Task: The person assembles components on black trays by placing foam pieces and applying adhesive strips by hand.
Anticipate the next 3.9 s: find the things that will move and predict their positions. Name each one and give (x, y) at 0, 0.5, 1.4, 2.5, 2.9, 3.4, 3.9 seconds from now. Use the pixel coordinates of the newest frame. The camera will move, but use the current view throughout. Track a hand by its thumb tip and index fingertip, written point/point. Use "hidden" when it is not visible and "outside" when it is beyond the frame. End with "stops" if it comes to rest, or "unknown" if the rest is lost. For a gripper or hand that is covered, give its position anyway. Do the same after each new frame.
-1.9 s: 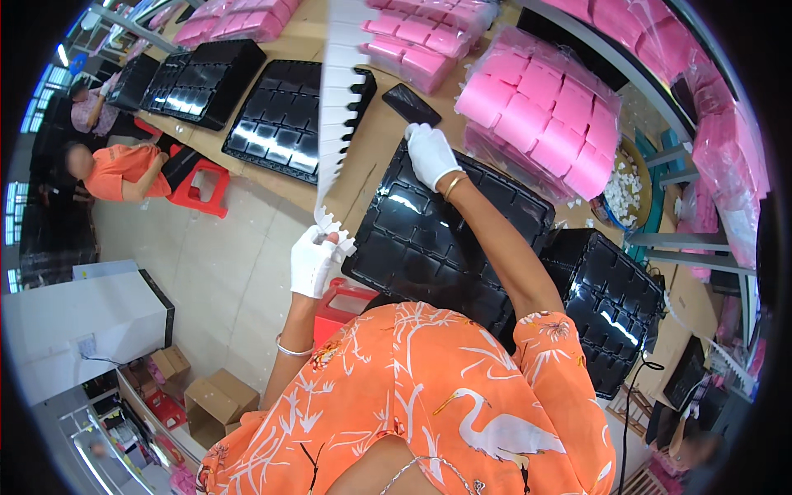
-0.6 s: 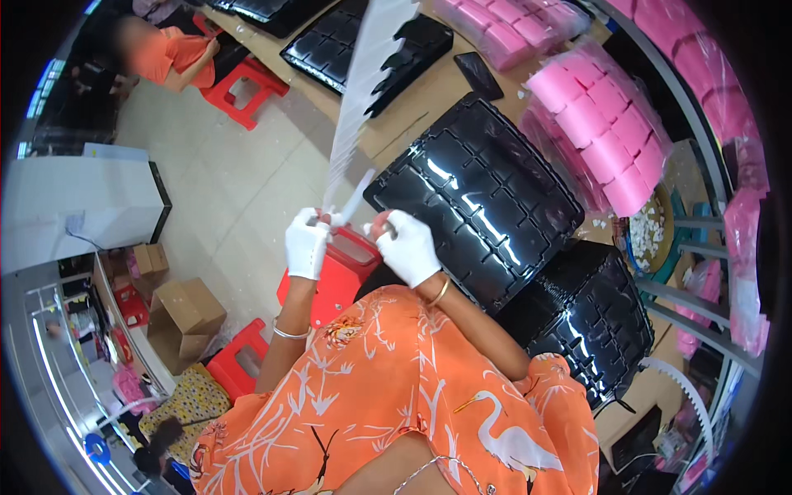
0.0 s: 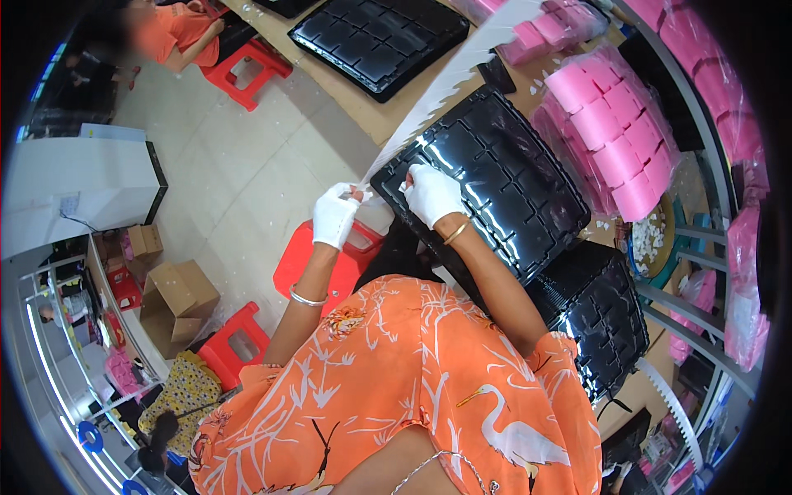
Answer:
white serrated adhesive strip: (436, 94) (432, 72) (417, 75) (535, 108) (510, 70) (377, 12) outside
left hand: (359, 194)/(355, 191) (364, 177)/(363, 180) (355, 188)/(354, 192) (378, 187)/(373, 179) (376, 185)/(373, 180) (359, 173)/(358, 168) (360, 150)/(361, 147)
right hand: (409, 184)/(414, 184) (403, 201)/(403, 196) (404, 195)/(405, 192) (408, 188)/(415, 187) (404, 188)/(409, 188) (551, 198)/(551, 200) (656, 249)/(654, 250)

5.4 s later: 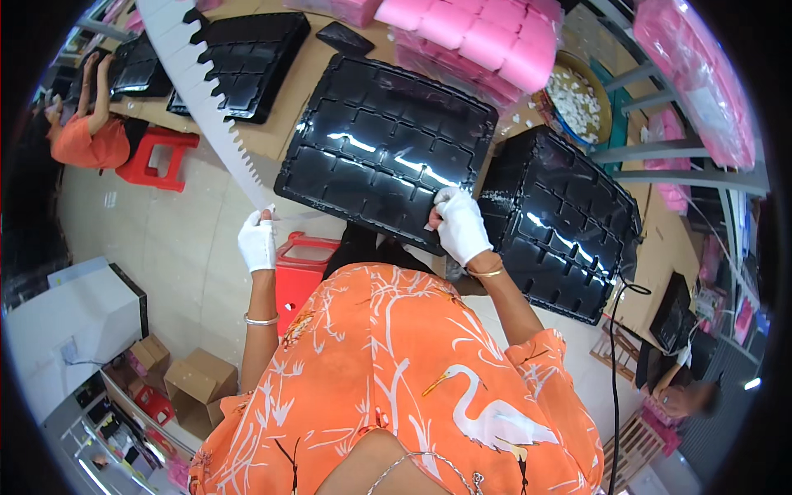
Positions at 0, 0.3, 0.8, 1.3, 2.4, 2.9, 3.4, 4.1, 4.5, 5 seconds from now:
white serrated adhesive strip: (198, 99) (209, 88) (278, 65) (284, 58) (310, 75) (258, 42) outside outside stops
left hand: (267, 210)/(271, 211) (277, 205)/(283, 207) (290, 193)/(291, 192) (299, 188)/(298, 185) (357, 206)/(361, 209) (303, 187)/(305, 185) (253, 169)/(251, 171) (253, 164)/(248, 148) (363, 128)/(384, 115) (392, 44)/(405, 41)
right hand: (443, 212)/(443, 216) (440, 218)/(441, 218) (430, 219)/(433, 209) (449, 195)/(446, 195) (372, 208)/(374, 201) (413, 173)/(419, 172) (473, 116)/(477, 116) (474, 119)/(472, 119) (471, 125)/(471, 126) (470, 131)/(474, 131)

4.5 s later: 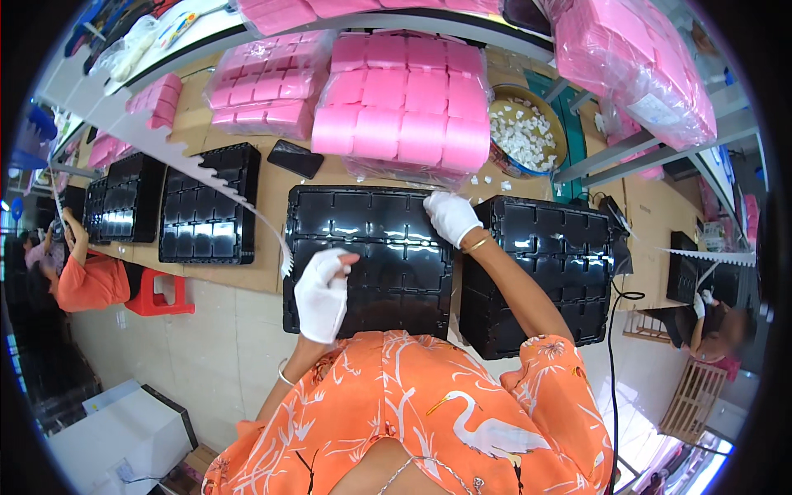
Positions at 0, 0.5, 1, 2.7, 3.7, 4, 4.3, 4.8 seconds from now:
pink slotted foam sheet: (403, 105) (403, 105) (403, 105) (403, 105) (403, 108) (399, 121) (397, 126) (397, 130)
left hand: (338, 275)/(351, 260) (334, 175)/(345, 167) (344, 221)/(355, 213) (315, 136)/(319, 128) (318, 122)/(325, 103) (321, 152)/(330, 138) (300, 148)/(307, 128) (306, 160)/(294, 139)
right hand: (433, 212)/(433, 213) (433, 220)/(437, 218) (435, 212)/(440, 210) (551, 143)/(553, 137) (492, 138)/(486, 122) (466, 167)/(480, 142) (483, 167)/(489, 154) (449, 193)/(481, 162)

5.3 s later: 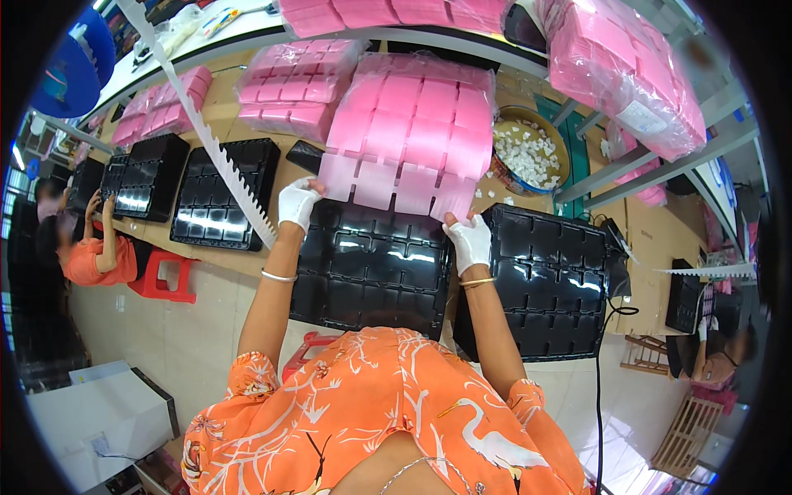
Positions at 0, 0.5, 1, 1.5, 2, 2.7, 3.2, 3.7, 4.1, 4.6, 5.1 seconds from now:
pink slotted foam sheet: (406, 151) (388, 188) (373, 268) (371, 263) stops
left hand: (322, 186)/(318, 177) (309, 236)/(309, 243) (291, 306)/(290, 311) (292, 281)/(285, 276) (342, 198)/(333, 185) (332, 191)/(328, 179) (327, 208)/(328, 206) (325, 200)/(337, 184) (348, 227)/(343, 201) (336, 225)/(322, 203) (316, 198)/(316, 195)
right hand: (447, 215)/(461, 207) (430, 260)/(443, 247) (415, 339)/(426, 315) (433, 301)/(444, 272) (441, 213)/(449, 186) (440, 226)/(441, 211) (434, 220)/(434, 218) (436, 215)/(438, 203) (396, 251)/(407, 218) (406, 244)/(431, 216) unknown

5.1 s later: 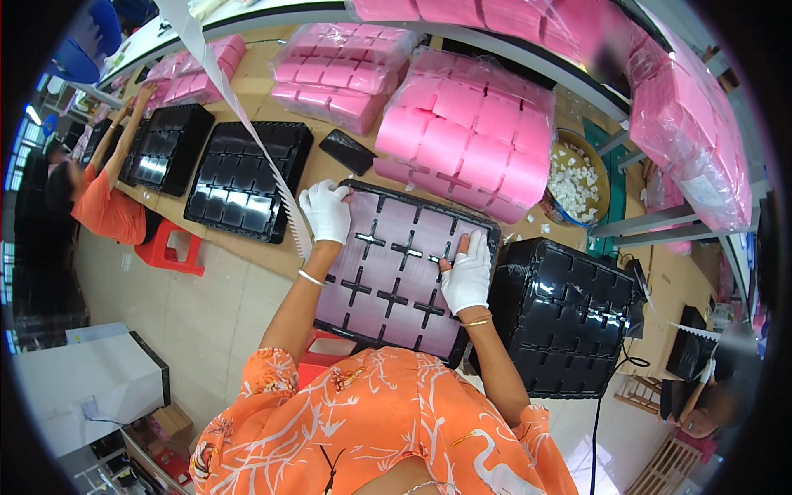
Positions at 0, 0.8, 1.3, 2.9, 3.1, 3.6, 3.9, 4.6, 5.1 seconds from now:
left hand: (347, 198)/(348, 194) (352, 196)/(350, 191) (350, 196)/(354, 194) (359, 199)/(334, 195) (350, 196)/(328, 191) (352, 229)/(325, 197) (348, 239)/(321, 207) (331, 273)/(304, 243) (324, 291)/(299, 261)

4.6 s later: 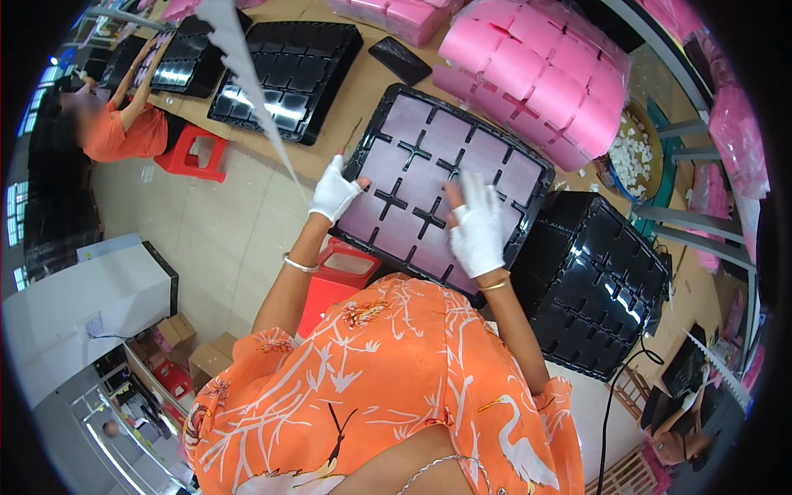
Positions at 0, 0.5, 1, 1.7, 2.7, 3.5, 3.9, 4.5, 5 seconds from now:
black plastic tray: (442, 193) (444, 191) (443, 192) (439, 192) (443, 193) (256, 178) (241, 111) (284, 76) (293, 70)
left hand: (365, 182)/(339, 147) (354, 201)/(331, 166) (354, 207)/(326, 169) (345, 214)/(321, 185) (355, 223)/(328, 181) (214, 254)/(206, 238) (225, 155)/(229, 154) (259, 119)/(246, 136) (268, 111)/(253, 126)
right hand: (454, 217)/(452, 181) (370, 254)/(362, 227) (416, 273)/(411, 247) (467, 279)/(518, 256) (480, 280)/(519, 253) (491, 346)/(478, 266) (440, 231)/(428, 214) (451, 211)/(442, 200) (436, 206)/(426, 196)

